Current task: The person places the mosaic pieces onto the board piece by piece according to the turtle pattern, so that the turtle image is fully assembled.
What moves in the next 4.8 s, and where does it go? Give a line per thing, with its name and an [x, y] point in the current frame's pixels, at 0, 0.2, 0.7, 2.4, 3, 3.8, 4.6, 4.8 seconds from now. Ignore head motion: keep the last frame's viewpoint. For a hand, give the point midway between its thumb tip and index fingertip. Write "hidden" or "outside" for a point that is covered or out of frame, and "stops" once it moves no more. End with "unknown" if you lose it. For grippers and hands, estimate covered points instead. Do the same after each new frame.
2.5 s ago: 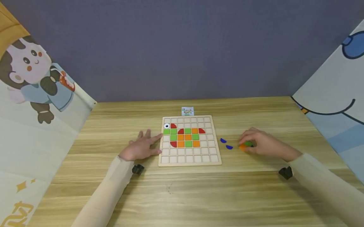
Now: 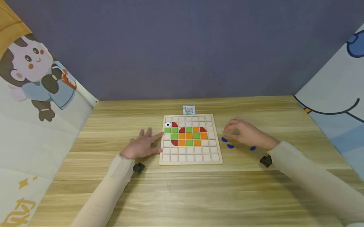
green square tile: [249, 144] [249, 144] [249, 143] [238, 137] [204, 142] stops
blue semicircle tile: [230, 146] [230, 146] [230, 146] [230, 146] [230, 146] [230, 146] [227, 145] [222, 139]
right hand: [227, 136] [241, 140] [251, 142] [239, 139] [207, 146] [233, 146] [229, 148] [225, 141]

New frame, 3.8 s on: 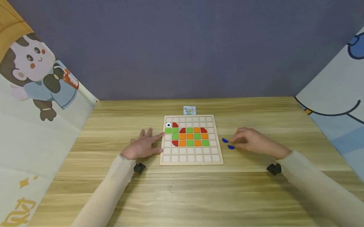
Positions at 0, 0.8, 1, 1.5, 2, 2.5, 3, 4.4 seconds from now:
blue semicircle tile: [231, 147] [227, 145] [223, 140] [212, 135] stops
right hand: [234, 146] [230, 149] [225, 142] [214, 135] [213, 137] [214, 137] [217, 134] [231, 142]

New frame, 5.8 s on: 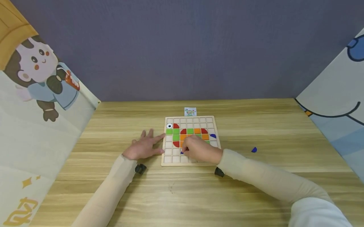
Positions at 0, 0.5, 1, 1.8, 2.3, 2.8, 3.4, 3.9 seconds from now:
blue semicircle tile: [254, 150] [254, 150] [255, 150] [256, 151] [256, 149] [229, 146] [206, 153] [207, 153]
right hand: [184, 154] [189, 153] [238, 152] [258, 154] [259, 151] [231, 150] [208, 154] [208, 152]

